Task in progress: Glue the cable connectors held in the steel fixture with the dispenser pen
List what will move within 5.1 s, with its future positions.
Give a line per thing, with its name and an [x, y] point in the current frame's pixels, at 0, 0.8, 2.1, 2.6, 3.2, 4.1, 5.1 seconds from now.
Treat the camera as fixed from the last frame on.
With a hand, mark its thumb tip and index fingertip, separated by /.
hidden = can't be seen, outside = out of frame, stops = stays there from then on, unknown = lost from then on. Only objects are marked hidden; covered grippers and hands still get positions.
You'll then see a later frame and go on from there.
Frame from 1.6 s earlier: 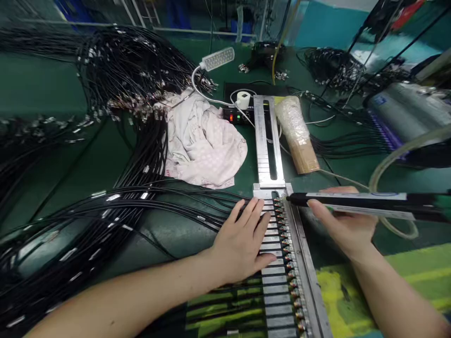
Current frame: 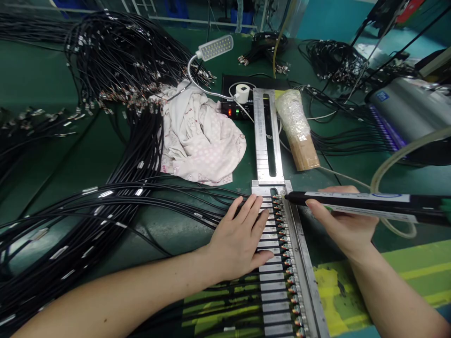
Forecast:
black glue dispenser pen with white label: [371, 204] [376, 213] [374, 213] [387, 218] [377, 217] [377, 218] [427, 232]
right hand: [308, 197]/[320, 195] [310, 204]/[323, 202] [309, 204]/[320, 202] [316, 210]/[331, 209] [312, 209]/[325, 208] [312, 211]/[326, 212] [350, 219]/[363, 221]

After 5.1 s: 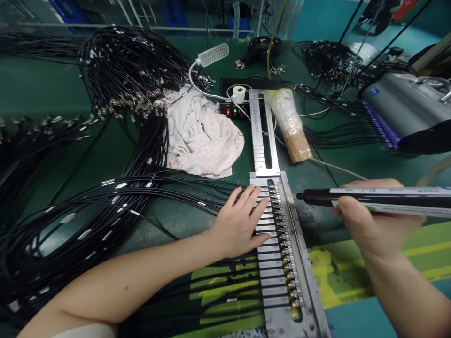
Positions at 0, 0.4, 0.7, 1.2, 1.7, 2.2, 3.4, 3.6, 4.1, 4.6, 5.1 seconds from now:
black glue dispenser pen with white label: [393, 200] [380, 214] [368, 210] [366, 210] [367, 211] [389, 225] [373, 218] [374, 219] [372, 218] [399, 227] [377, 221]
right hand: [333, 197]/[344, 198] [312, 201]/[324, 201] [307, 202]/[319, 201] [306, 201]/[318, 200] [306, 203]/[319, 202] [320, 209]/[332, 206] [310, 208]/[321, 208] [310, 208]/[322, 209] [309, 207]/[320, 208] [325, 212]/[336, 212] [311, 211]/[324, 211]

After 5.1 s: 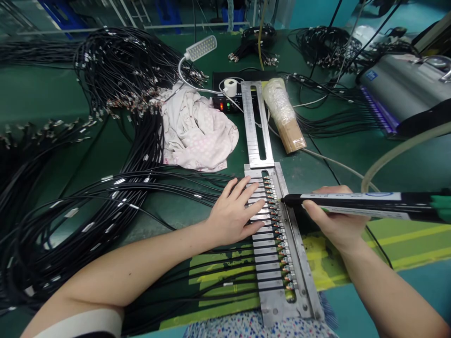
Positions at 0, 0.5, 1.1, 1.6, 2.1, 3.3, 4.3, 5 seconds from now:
black glue dispenser pen with white label: [365, 203] [364, 202] [364, 203] [395, 210] [368, 206] [366, 208] [368, 212] [368, 214]
right hand: [302, 197]/[315, 197] [302, 198]/[314, 198] [303, 200]/[315, 201] [318, 201]/[329, 204] [304, 202]/[317, 202] [303, 205]/[317, 205] [303, 209]/[316, 212] [305, 211]/[319, 214]

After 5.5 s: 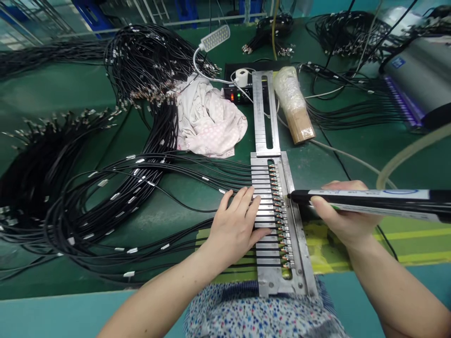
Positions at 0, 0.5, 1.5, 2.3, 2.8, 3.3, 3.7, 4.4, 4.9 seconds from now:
black glue dispenser pen with white label: [381, 202] [381, 208] [382, 220] [383, 223] [384, 224] [385, 224] [385, 225] [398, 231] [386, 228]
left hand: [269, 228]/[260, 198] [271, 230]/[262, 203] [271, 232]/[264, 204] [272, 232]/[267, 208] [274, 234]/[267, 211] [273, 234]/[267, 211] [272, 234]/[267, 211] [274, 235]/[268, 214] [274, 236]/[267, 218]

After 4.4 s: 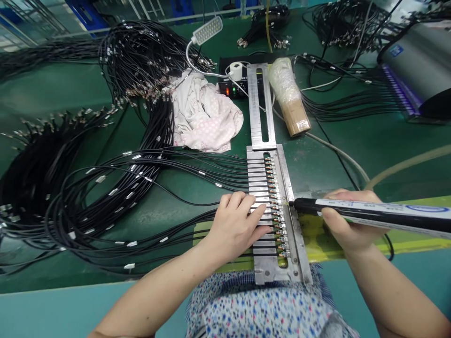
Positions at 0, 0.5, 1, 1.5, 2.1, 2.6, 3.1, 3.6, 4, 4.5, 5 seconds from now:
black glue dispenser pen with white label: [389, 215] [378, 213] [378, 214] [379, 215] [380, 217] [381, 219] [380, 217] [380, 217] [381, 217] [392, 221] [382, 221]
left hand: [269, 226]/[264, 206] [270, 227]/[263, 210] [270, 227]/[263, 210] [270, 227]/[263, 211] [269, 227]/[264, 211] [272, 230]/[264, 217] [271, 229]/[263, 218] unknown
right hand: [314, 204]/[329, 210] [308, 206]/[320, 204] stops

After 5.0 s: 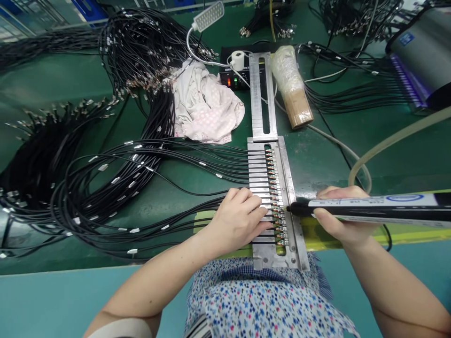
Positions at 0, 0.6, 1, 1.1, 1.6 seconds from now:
black glue dispenser pen with white label: [382, 207] [382, 207] [383, 206] [391, 209] [413, 227]
left hand: [271, 223]/[263, 214] [271, 223]/[264, 214] [271, 222]/[264, 213] [271, 223]/[264, 213] [272, 252]/[266, 216]
right hand: [310, 206]/[321, 202] [310, 208]/[320, 204] [311, 207]/[323, 199] [317, 203]/[331, 197] [329, 218]/[341, 210]

